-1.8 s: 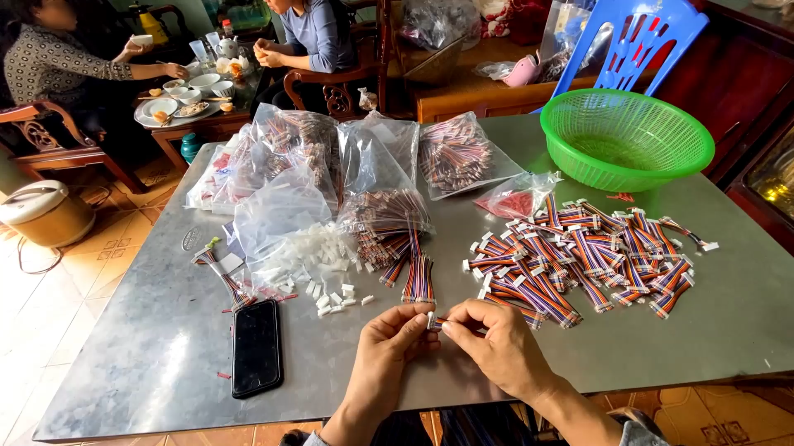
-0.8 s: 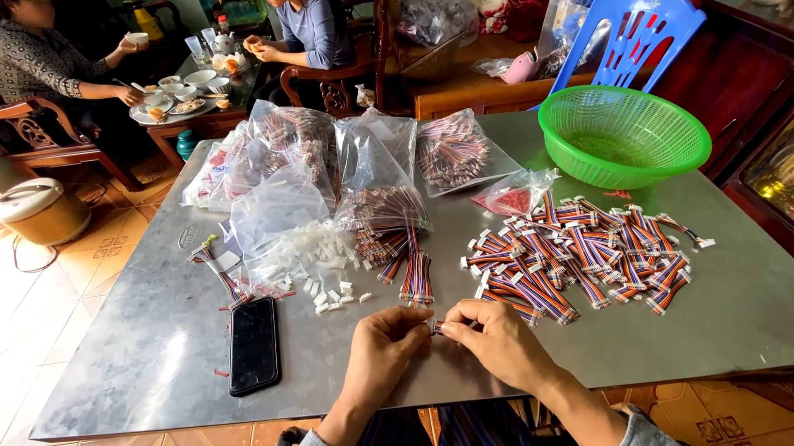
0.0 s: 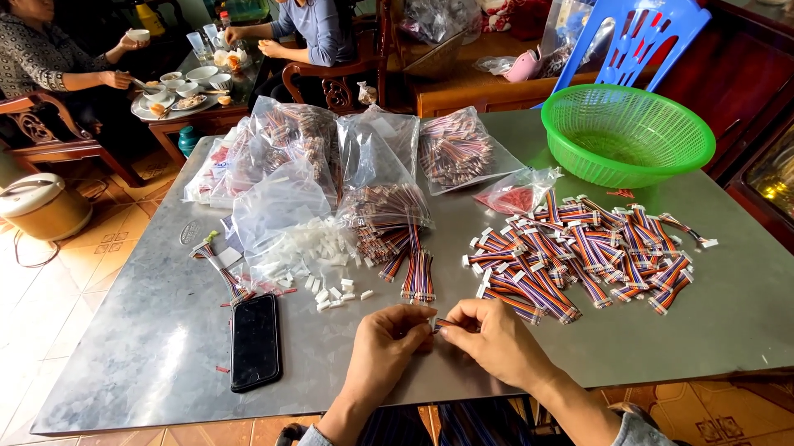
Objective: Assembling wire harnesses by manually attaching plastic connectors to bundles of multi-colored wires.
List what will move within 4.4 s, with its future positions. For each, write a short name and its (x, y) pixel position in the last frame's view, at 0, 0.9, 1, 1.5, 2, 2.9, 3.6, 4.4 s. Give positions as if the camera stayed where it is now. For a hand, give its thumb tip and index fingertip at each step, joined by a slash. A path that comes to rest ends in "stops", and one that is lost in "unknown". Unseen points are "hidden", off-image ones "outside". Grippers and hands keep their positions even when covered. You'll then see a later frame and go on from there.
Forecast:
multicolored wire bundle: (452, 326) (442, 327) (441, 332) (443, 333) (440, 332) (511, 303) stops
white plastic connector: (433, 325) (430, 318) (432, 317) hidden hidden (476, 292) stops
multicolored wire bundle: hidden hidden hidden hidden hidden (413, 272) (445, 303) (452, 337)
left hand: (428, 327)/(437, 316) (427, 312)/(432, 331) (429, 316)/(433, 330) (424, 310)/(421, 334) (421, 309)/(421, 331) (419, 283)/(416, 287) (435, 327)/(439, 332) (447, 326)/(441, 320)
right hand: (444, 331)/(447, 341) (438, 324)/(436, 334) (437, 325)/(439, 340) (432, 329)/(438, 338) (430, 324)/(439, 343) (471, 311)/(478, 290) (433, 327)/(432, 329) (443, 324)/(444, 330)

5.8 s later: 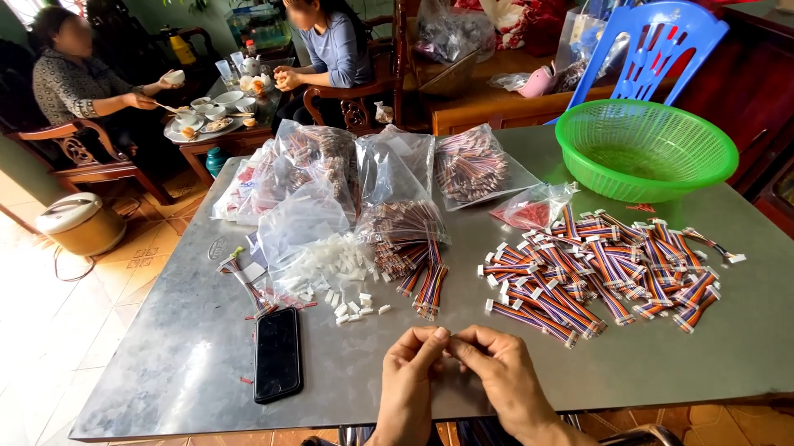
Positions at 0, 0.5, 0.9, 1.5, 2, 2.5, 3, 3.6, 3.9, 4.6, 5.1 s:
multicolored wire bundle: (448, 348) (473, 334) (469, 335) (468, 337) (472, 342) (469, 340) (468, 341) (468, 342) (462, 341) (460, 346) (457, 350)
white plastic connector: hidden (364, 298) (441, 326) (445, 330) (453, 338) (453, 341) (453, 342) (450, 337) (445, 335) hidden hidden
left hand: (443, 332)/(442, 346) (397, 315)/(397, 309) (434, 325)/(440, 316) (440, 328)/(448, 321) (448, 334)/(455, 329) (447, 343)/(454, 334) (447, 343)/(455, 337) (445, 340)/(452, 331) (441, 327)/(445, 348) stops
right hand: (447, 341)/(447, 358) (462, 333)/(472, 351) (460, 335)/(457, 344) (460, 335)/(459, 345) (464, 341)/(468, 359) (467, 341)/(469, 354) (461, 341)/(468, 356) (458, 346)/(464, 359) (451, 350)/(453, 346) (455, 337)/(456, 354) (449, 340)/(454, 358)

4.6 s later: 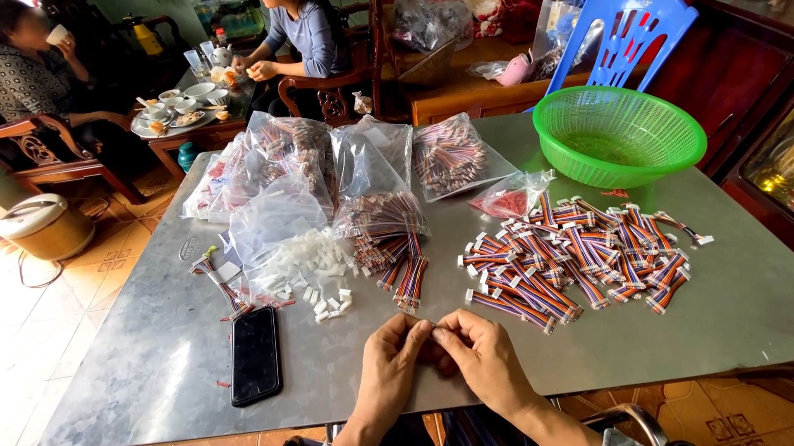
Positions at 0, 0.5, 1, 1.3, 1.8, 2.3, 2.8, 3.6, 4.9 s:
multicolored wire bundle: (440, 339) (438, 343) (494, 306) (497, 308) stops
multicolored wire bundle: hidden hidden (414, 283) (417, 284) (432, 311) (436, 320) (446, 331) (437, 365) (434, 329)
left hand: (428, 322)/(424, 347) (426, 321)/(426, 345) (419, 296)/(406, 294) (415, 297)/(413, 297) (431, 339)/(420, 314) (436, 348)/(419, 304) (448, 363)/(430, 302) (432, 334)/(431, 339) (426, 327)/(417, 315)
right hand: (435, 330)/(436, 347) (430, 334)/(435, 352) (466, 323)/(475, 306) (467, 321)/(478, 305) (432, 332)/(427, 327) (430, 336)/(431, 341) (440, 325)/(438, 323) (424, 345)/(435, 366) (433, 328)/(431, 341)

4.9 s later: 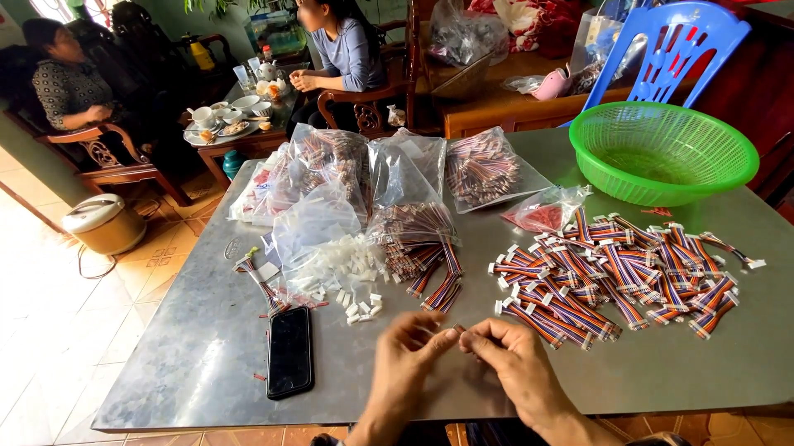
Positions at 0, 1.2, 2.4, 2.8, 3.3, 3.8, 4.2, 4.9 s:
multicolored wire bundle: (464, 337) (477, 341) (479, 337) (482, 338) (479, 340) (473, 333) stops
left hand: (456, 334)/(447, 322) (407, 316)/(406, 310) (450, 325)/(461, 317) (452, 327)/(464, 320) (458, 332)/(469, 325) (449, 335)/(457, 321) stops
right hand: (463, 336)/(461, 349) (465, 338)/(471, 353) (470, 337)/(472, 350) (473, 336)/(474, 348) (476, 340)/(486, 360) (469, 331)/(476, 348) stops

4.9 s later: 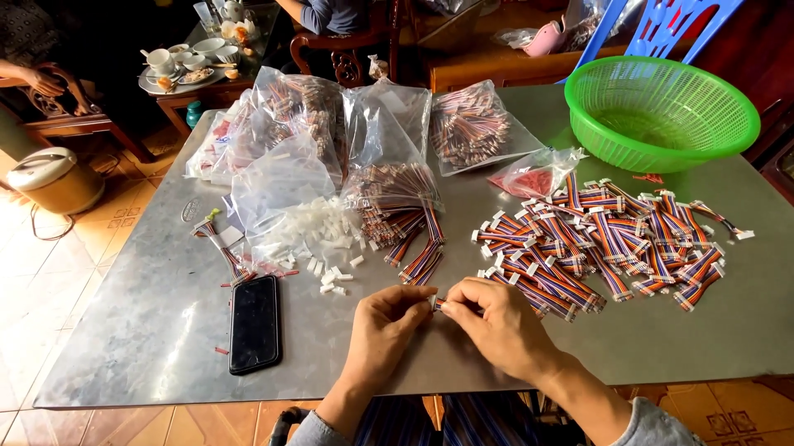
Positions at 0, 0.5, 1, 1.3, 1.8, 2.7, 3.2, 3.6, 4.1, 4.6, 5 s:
multicolored wire bundle: (452, 306) (456, 307) (452, 305) (445, 307) (441, 321) (440, 323) (509, 289) stops
white plastic connector: (433, 302) (435, 303) (429, 298) (428, 297) hidden hidden (485, 275) (481, 274) stops
multicolored wire bundle: hidden hidden hidden hidden hidden hidden (427, 270) (421, 266) (443, 287) (451, 305) (448, 329)
left hand: (427, 304)/(436, 293) (427, 306)/(439, 295) (420, 293)/(431, 285) (425, 291)/(428, 309) (425, 295)/(426, 315) (422, 293)/(425, 315) (423, 288)/(412, 278) (391, 290)/(403, 284) (438, 318)/(426, 286) (445, 333)/(434, 276) (436, 310)/(437, 294)
right hand: (445, 305)/(454, 319) (448, 311)/(456, 323) (442, 309)/(444, 322) (433, 315)/(435, 314) (432, 307)/(432, 321) (427, 310)/(439, 330) (487, 292)/(495, 280) (463, 310)/(466, 290) (433, 313)/(430, 314) (443, 301)/(445, 304) (437, 311)/(439, 322)

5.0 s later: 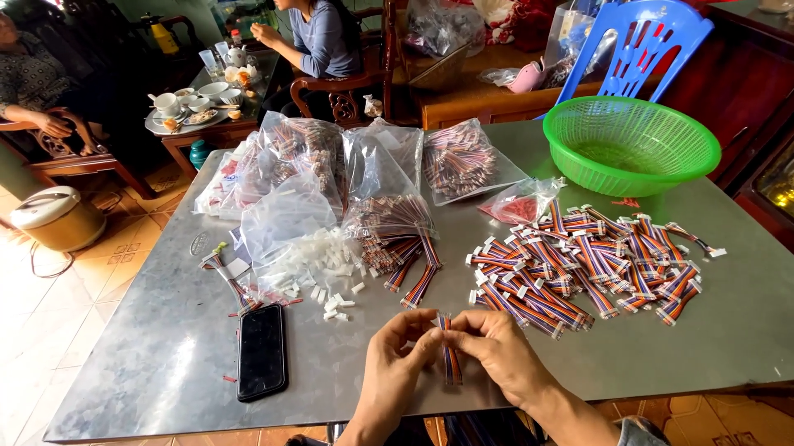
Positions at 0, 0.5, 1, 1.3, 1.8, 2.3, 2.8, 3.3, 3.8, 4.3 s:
multicolored wire bundle: (449, 351) (447, 363) (451, 366) (442, 347) (430, 331) (442, 326) (450, 323) (449, 325) (449, 325) (453, 330)
white plastic connector: hidden hidden hidden hidden hidden (356, 289) (431, 318) (426, 317) (428, 320) (439, 327)
left hand: (437, 332)/(438, 317) (441, 332)/(438, 335) (442, 331)/(440, 338) (437, 329)/(434, 336) (423, 319)/(424, 328) (367, 287)/(362, 283) (431, 330)/(426, 326) (420, 316)/(430, 304) (423, 318)/(433, 313) (431, 324)/(440, 316)
right hand: (439, 333)/(441, 344) (439, 344)/(448, 361) (438, 343)/(449, 360) (436, 337)/(454, 357) (428, 326)/(426, 338) (434, 325)/(436, 340) (442, 322)/(438, 332) (445, 323)/(440, 329) (443, 327)/(442, 335) (449, 328)/(460, 349)

